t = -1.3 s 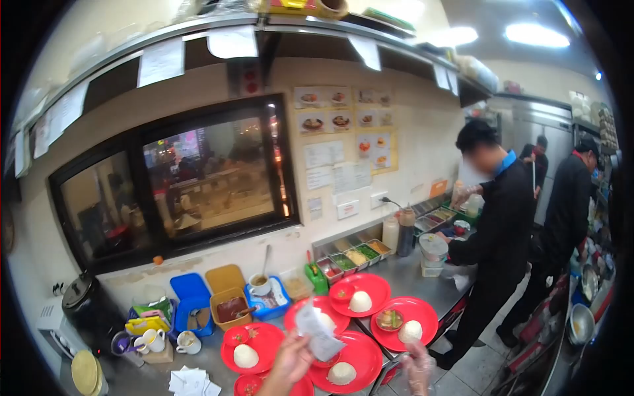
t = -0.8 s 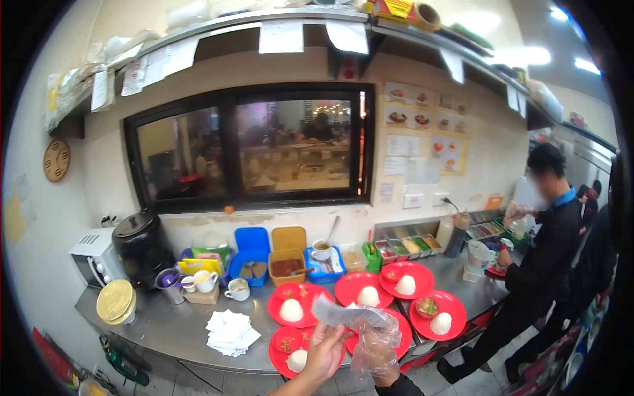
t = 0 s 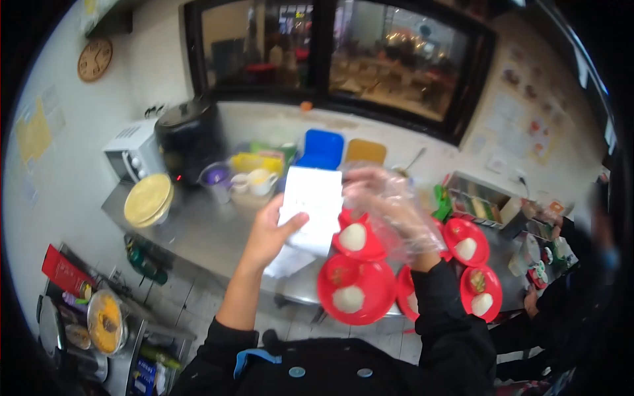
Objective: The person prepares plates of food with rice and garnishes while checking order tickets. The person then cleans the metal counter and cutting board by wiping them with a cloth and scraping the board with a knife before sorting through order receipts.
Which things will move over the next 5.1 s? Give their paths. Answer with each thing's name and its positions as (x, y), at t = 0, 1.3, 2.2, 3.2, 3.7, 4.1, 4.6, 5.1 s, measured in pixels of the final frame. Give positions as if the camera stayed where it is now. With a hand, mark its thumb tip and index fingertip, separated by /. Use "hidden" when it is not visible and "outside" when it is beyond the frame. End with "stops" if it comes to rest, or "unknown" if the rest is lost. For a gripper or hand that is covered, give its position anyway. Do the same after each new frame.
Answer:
curled white order receipt: (311, 209) (232, 230) stops
handwritten white order slips: hidden (276, 234) (306, 201) (287, 209) (203, 227) stops
left hand: (307, 217)/(305, 199) (259, 235)/(253, 232) (258, 220)/(256, 218) (268, 196)/(265, 188) (195, 228)/(189, 220) (191, 227)/(187, 218) (250, 231)/(253, 226) (259, 240)/(262, 236)
right hand: (353, 195)/(350, 181) (304, 245)/(305, 235) (312, 213)/(315, 210) (302, 215)/(306, 214) (288, 227)/(288, 217) (282, 244)/(286, 240) (280, 241)/(283, 240) (283, 246)/(288, 245)

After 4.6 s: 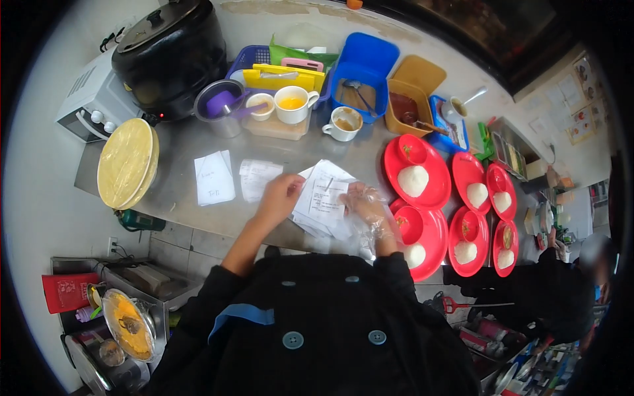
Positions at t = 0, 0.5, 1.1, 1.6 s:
printed white order receipt: (328, 195) (327, 198) (339, 192) (408, 219)
left hand: (297, 189)/(301, 181) (307, 195)/(310, 188) (323, 177)/(322, 172) (397, 194)/(396, 189)
right hand: (341, 197)/(342, 193) (338, 199)/(343, 194) (360, 192)/(360, 192) (421, 256)/(422, 247)

